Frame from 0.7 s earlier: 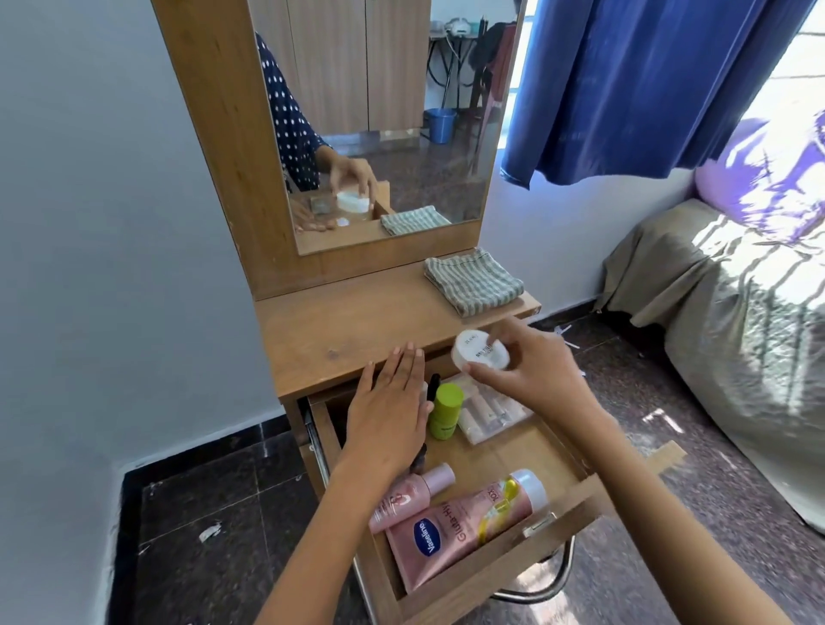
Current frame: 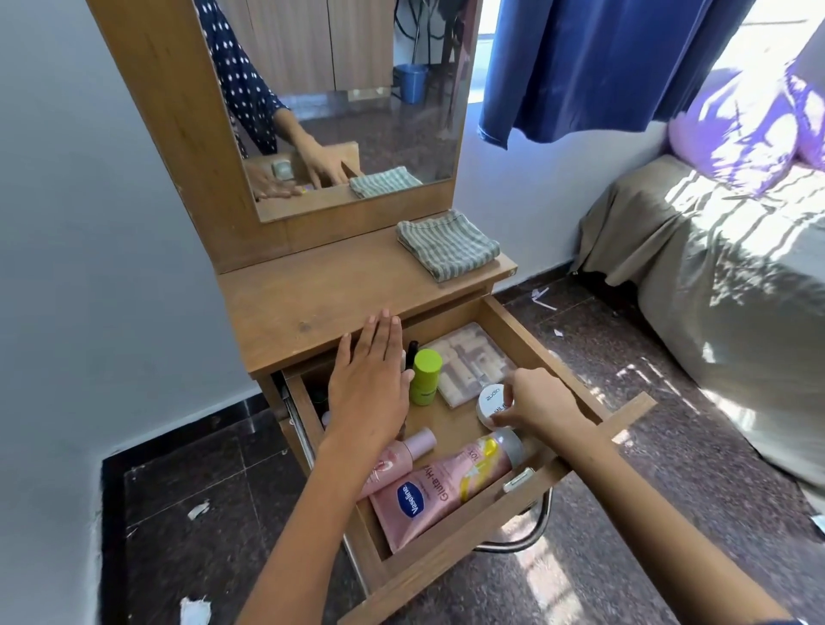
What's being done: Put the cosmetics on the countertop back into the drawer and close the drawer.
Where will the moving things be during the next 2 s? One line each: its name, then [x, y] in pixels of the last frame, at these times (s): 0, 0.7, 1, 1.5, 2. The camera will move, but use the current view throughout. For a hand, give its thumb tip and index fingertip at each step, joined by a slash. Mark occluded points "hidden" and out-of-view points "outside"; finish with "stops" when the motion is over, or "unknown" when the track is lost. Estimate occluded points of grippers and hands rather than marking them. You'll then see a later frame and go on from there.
small round white cream jar: [494, 405] [514, 449] stops
wooden drawer with metal handle: [454, 445] [454, 445] [454, 445] [447, 413] [417, 360]
left hand: [407, 358]/[392, 306] [457, 499]/[432, 417] outside/[433, 574] [419, 582]/[393, 519] [369, 480]/[347, 431]
right hand: [490, 419]/[509, 399] [557, 489]/[548, 461] [516, 589]/[516, 530] [482, 544]/[485, 486] [420, 447]/[426, 398]

